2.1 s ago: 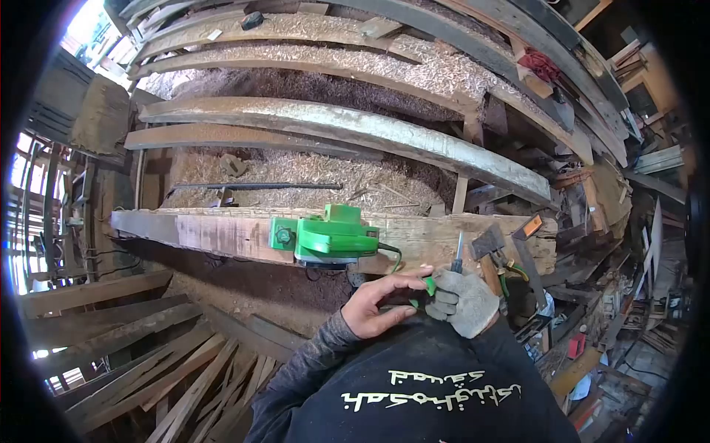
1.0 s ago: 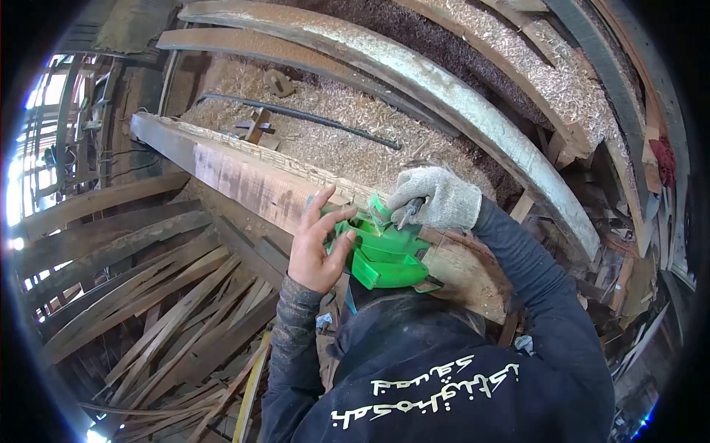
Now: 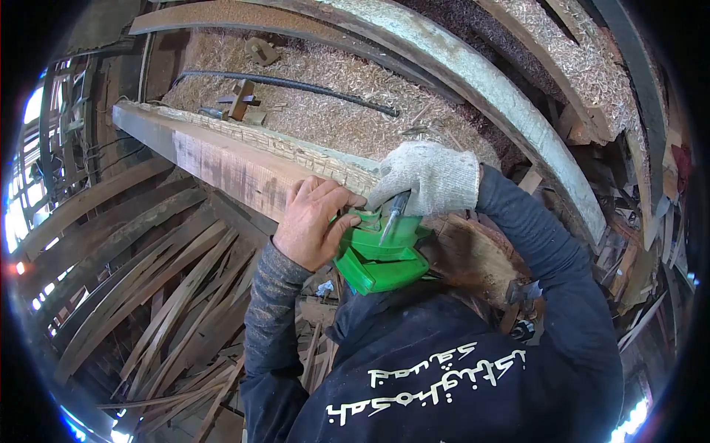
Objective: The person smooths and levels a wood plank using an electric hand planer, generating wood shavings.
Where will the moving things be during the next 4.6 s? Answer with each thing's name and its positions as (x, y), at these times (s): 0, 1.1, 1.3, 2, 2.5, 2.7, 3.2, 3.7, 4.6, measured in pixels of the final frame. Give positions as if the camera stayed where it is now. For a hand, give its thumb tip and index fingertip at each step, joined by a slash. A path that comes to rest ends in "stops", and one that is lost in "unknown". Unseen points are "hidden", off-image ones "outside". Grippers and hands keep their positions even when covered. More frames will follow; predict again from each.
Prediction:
dark-handled screwdriver: (396, 210) (438, 177) (422, 168) (419, 175) (423, 175) (423, 173) (424, 178) (432, 198) (472, 238)
left hand: (354, 223)/(356, 203) (354, 217)/(354, 206) (352, 217)/(348, 209) stops
right hand: (406, 212)/(377, 207) (419, 185)/(410, 163) (429, 182)/(420, 161) (431, 189)/(414, 166) (432, 189)/(417, 167) (431, 188)/(417, 166) (431, 193)/(418, 169) (433, 210)/(424, 193) (473, 244)/(474, 236)

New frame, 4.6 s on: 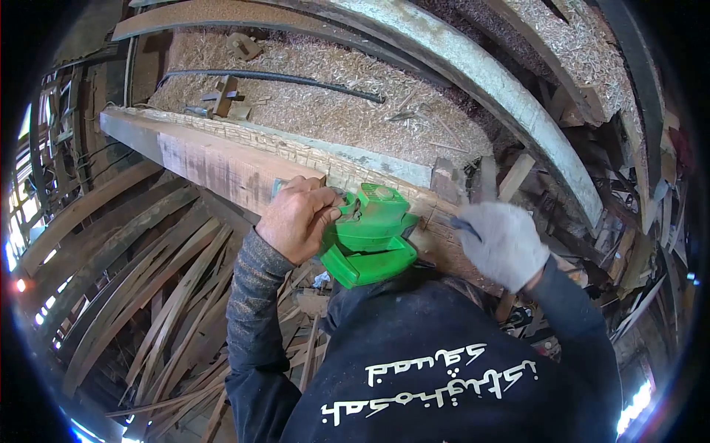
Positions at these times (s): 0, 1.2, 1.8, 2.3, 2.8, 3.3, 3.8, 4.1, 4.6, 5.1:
dark-handled screwdriver: (460, 225) (462, 244) (457, 245) (452, 244) (408, 206) (378, 196) (376, 196) (369, 196) (379, 210) (370, 199)
left hand: (332, 213)/(331, 205) (334, 213)/(331, 204) (335, 215)/(330, 208) (337, 222)/(331, 207) (336, 219)/(336, 204) (337, 217)/(340, 203) (337, 219)/(340, 204) (335, 222)/(341, 205) (332, 231)/(343, 214) (334, 232)/(344, 213)
right hand: (461, 232)/(462, 223) (463, 261)/(454, 229) (452, 250)/(449, 231) (451, 243)/(448, 232) (428, 213)/(415, 185) (407, 190)/(384, 175) (410, 198)/(384, 180) (381, 187)/(369, 169) (379, 197)/(374, 186) (378, 200)/(366, 183)

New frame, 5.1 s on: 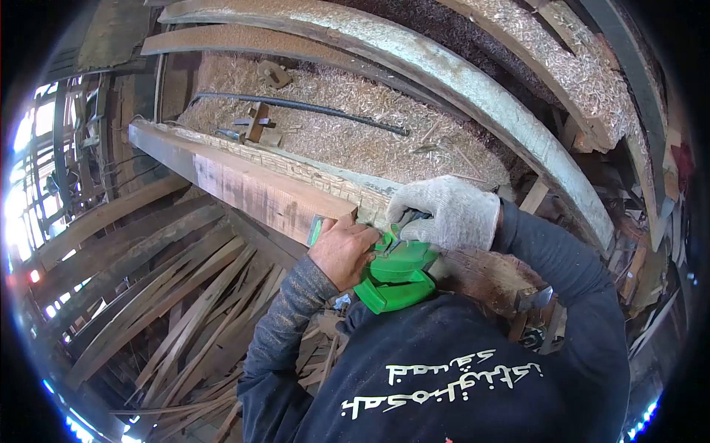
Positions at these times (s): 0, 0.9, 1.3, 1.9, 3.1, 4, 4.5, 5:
green electric hand planer: (392, 266) (387, 267) (387, 267) (383, 264) stops
right hand: (408, 234)/(398, 219) (407, 240)/(405, 218) (404, 229)/(399, 211) (409, 227)/(415, 216) (409, 230)/(403, 220) (387, 232)/(410, 230) (395, 233)/(403, 230) (392, 235)/(401, 229)

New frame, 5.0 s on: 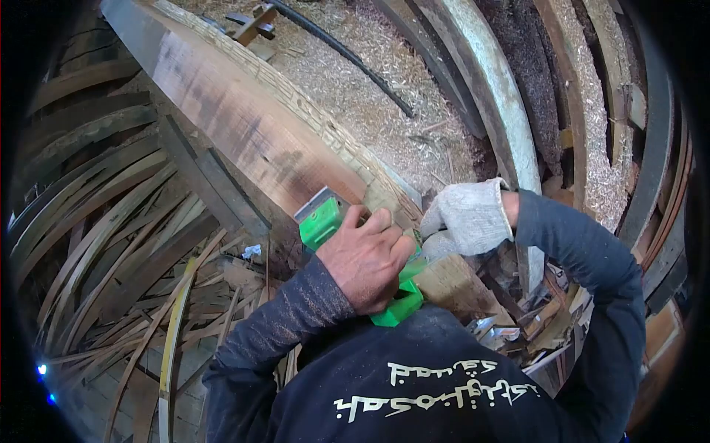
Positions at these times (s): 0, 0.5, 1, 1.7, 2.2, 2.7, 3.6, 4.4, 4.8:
green electric hand planer: (380, 264) (379, 265) (378, 266) (377, 265) (381, 265) (384, 269) (374, 247) stops
dark-handled screwdriver: (423, 246) (419, 254) (416, 251) (424, 251) (420, 259) (482, 257) (500, 390) hidden hidden
left hand: (384, 275)/(398, 253) (382, 269)/(393, 242) (377, 270)/(389, 248) (376, 272)/(390, 246) (375, 272)/(386, 248) (376, 268)/(393, 245) (416, 230)/(450, 197) (500, 382)/(526, 366) (502, 399)/(522, 385)
right hand: (433, 252)/(435, 245) (427, 254)/(436, 238) (426, 250)/(433, 239) (430, 259)/(437, 248) (428, 260)/(431, 255) (485, 272)/(478, 245) (492, 392)/(497, 385) (415, 377)/(410, 379) (411, 376)/(407, 381)

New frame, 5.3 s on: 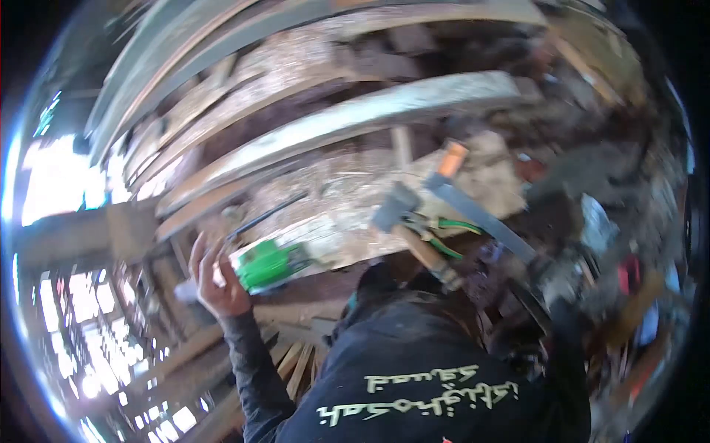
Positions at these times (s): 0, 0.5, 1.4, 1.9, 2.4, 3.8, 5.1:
left hand: (221, 258)/(219, 242) (295, 340)/(293, 335) (254, 347)/(255, 342) outside outside/(192, 438) outside (183, 440)/(174, 442)
right hand: (545, 274)/(551, 259) (525, 304)/(530, 300) (248, 289)/(238, 281) (91, 357)/(83, 346) (125, 399)/(133, 408) (77, 341)/(69, 328) (146, 376)/(129, 364)

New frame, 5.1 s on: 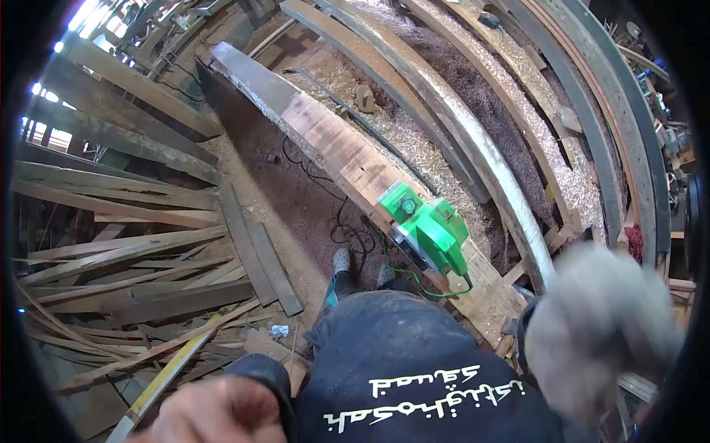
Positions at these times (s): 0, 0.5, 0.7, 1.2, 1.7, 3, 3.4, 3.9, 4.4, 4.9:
green electric hand planer: (426, 230) (422, 225) (438, 244) (459, 258) (466, 257) stops
long curved wood plank: (314, 127) (314, 127) (314, 127) (314, 127) (291, 117) (284, 108) (268, 95) (258, 95) (258, 124) (232, 134)
right hand: (582, 371)/(641, 306) (434, 237)/(439, 225) (453, 246)/(455, 248) (474, 264)/(483, 242) (396, 203)/(419, 201) (371, 176)/(358, 195) (399, 184)/(400, 202) (365, 186)/(372, 216) (373, 232)/(381, 244) outside

